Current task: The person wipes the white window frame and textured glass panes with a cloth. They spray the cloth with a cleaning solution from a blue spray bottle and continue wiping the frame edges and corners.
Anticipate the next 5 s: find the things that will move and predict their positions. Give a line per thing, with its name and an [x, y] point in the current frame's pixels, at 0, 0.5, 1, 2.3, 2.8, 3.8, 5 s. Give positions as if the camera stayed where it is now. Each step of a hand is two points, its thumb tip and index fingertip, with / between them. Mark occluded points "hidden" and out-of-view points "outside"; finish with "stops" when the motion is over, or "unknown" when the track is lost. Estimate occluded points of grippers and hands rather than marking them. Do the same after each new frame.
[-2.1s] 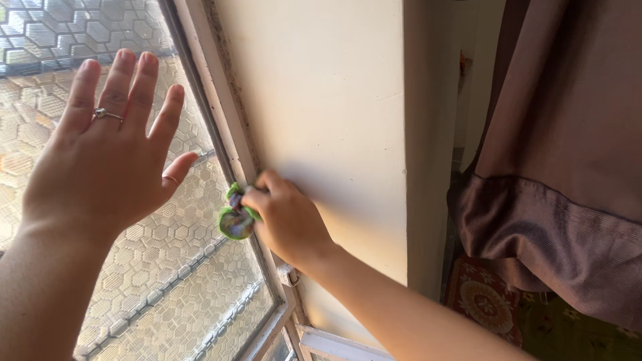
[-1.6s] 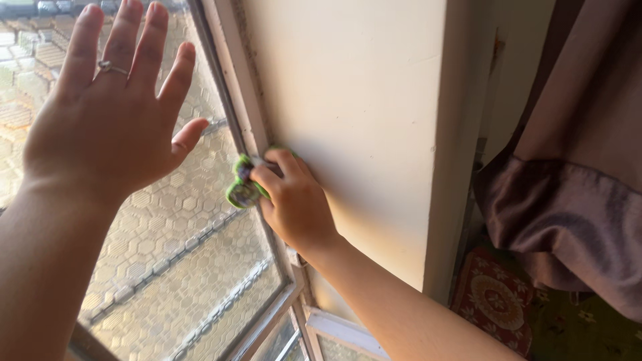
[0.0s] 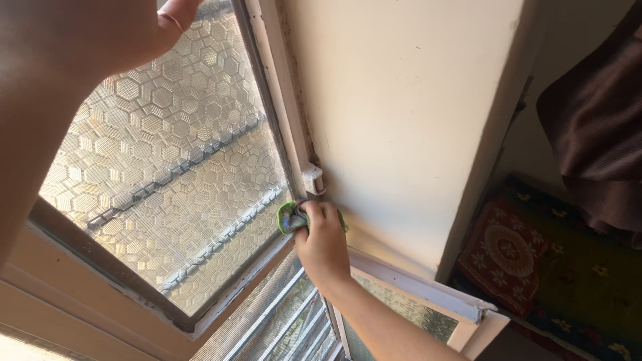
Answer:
green-edged cleaning cloth: [297, 217] [290, 231] [257, 260] [190, 334] [183, 343] [120, 296] [130, 344]
right hand: [303, 225]/[303, 207] [299, 235]/[297, 221] [267, 265]/[266, 245] [194, 343]/[189, 318] [183, 345]/[182, 336] [126, 310]/[130, 287] outside/[137, 304]

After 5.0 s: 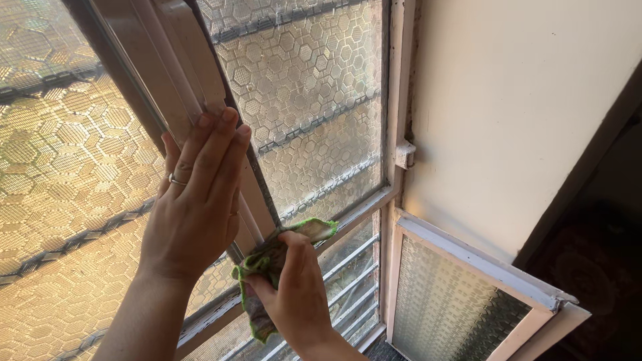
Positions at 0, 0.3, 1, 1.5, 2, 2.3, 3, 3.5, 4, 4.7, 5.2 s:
green-edged cleaning cloth: [269, 266] [270, 272] [217, 209] [179, 129] [199, 159] outside outside outside hidden outside hidden
left hand: [234, 172]/[243, 129] [236, 173]/[246, 130] [121, 117]/[81, 17] [84, 71]/outside unknown
right hand: [247, 278]/[280, 237] [250, 288]/[285, 237] [192, 207]/[245, 154] [131, 128]/[207, 57] [167, 171]/[234, 92] outside outside unknown

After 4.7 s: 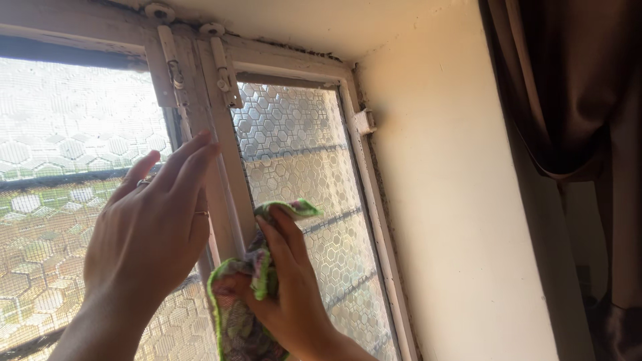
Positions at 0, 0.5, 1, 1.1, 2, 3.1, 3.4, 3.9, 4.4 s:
green-edged cleaning cloth: [251, 276] [212, 165] [193, 117] [204, 105] [204, 177] [167, 86] [179, 117] [215, 112] [212, 125]
left hand: [191, 184]/[208, 148] [173, 164]/[170, 128] [164, 172]/[159, 140] [162, 167]/[156, 139] [174, 180]/[168, 143] [184, 197]/[167, 174] [179, 196]/[166, 168] [179, 189]/[166, 159] [176, 194]/[165, 166]
right hand: [229, 279]/[265, 213] [178, 154]/[234, 90] [162, 155]/[172, 92] [166, 141]/[172, 69] [208, 168]/[190, 124] [151, 88]/[134, 50] [157, 95]/[148, 63] [199, 95]/[189, 46] [209, 88]/[199, 68]

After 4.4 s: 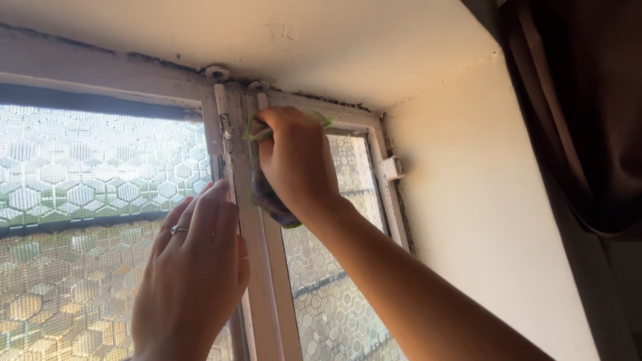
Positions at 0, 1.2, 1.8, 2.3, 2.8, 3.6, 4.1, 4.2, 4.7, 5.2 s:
green-edged cleaning cloth: [266, 165] [218, 101] [260, 92] [261, 112] [275, 163] [241, 136] [261, 156] [262, 154] [322, 220] [308, 212]
left hand: [235, 230]/[228, 203] [215, 221]/[203, 194] [222, 227]/[215, 199] [230, 232]/[227, 194] [228, 229]/[227, 204] [233, 228]/[229, 206] [230, 224]/[225, 209] [230, 223]/[226, 211] [223, 227]/[227, 215] [227, 232]/[227, 205]
right hand: [267, 133]/[260, 116] [216, 135]/[216, 101] [262, 114]/[263, 76] [270, 143]/[259, 117] [273, 164]/[283, 165] [247, 183]/[222, 156] [248, 207]/[235, 176] [249, 205]/[238, 176] [310, 263]/[295, 231] [278, 250]/[276, 228]

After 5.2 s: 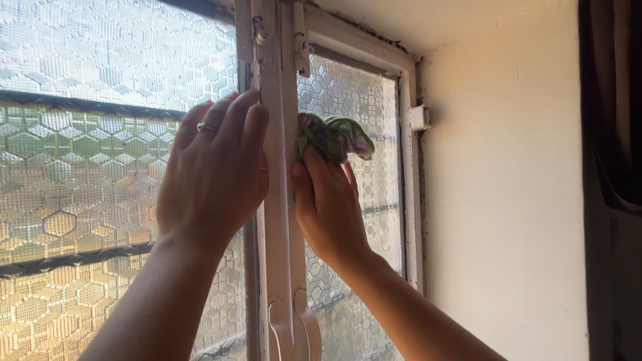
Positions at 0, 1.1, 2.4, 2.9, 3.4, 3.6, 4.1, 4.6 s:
green-edged cleaning cloth: [333, 138] [301, 320] outside [309, 345] [297, 342] [299, 360] outside outside
white-framed textured glass window sash: [351, 229] [351, 229] [351, 229] [351, 229] [351, 229] [351, 229] [351, 229] [309, 267]
left hand: [254, 138]/[258, 110] [252, 238]/[259, 196] outside outside outside outside outside outside/[231, 360]
right hand: [298, 169]/[299, 150] outside/[260, 328] outside outside/[287, 356] outside outside outside outside/[293, 352]

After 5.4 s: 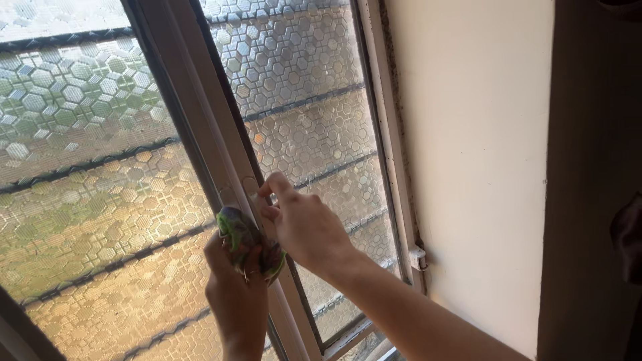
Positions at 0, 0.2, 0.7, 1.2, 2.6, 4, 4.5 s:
green-edged cleaning cloth: [249, 245] [247, 236] [245, 234] [251, 261] [264, 225] outside outside
white-framed textured glass window sash: [309, 148] [310, 148] [311, 142] [311, 151] [315, 148] [333, 249] [333, 249]
left hand: [253, 248]/[226, 236] [251, 237]/[230, 230] [248, 230]/[226, 226] [248, 258]/[226, 258] [273, 232]/[250, 215] outside outside
right hand: [276, 211]/[268, 196] [279, 208]/[266, 195] [277, 205]/[271, 194] [279, 214]/[273, 200] [288, 230]/[259, 188] outside outside

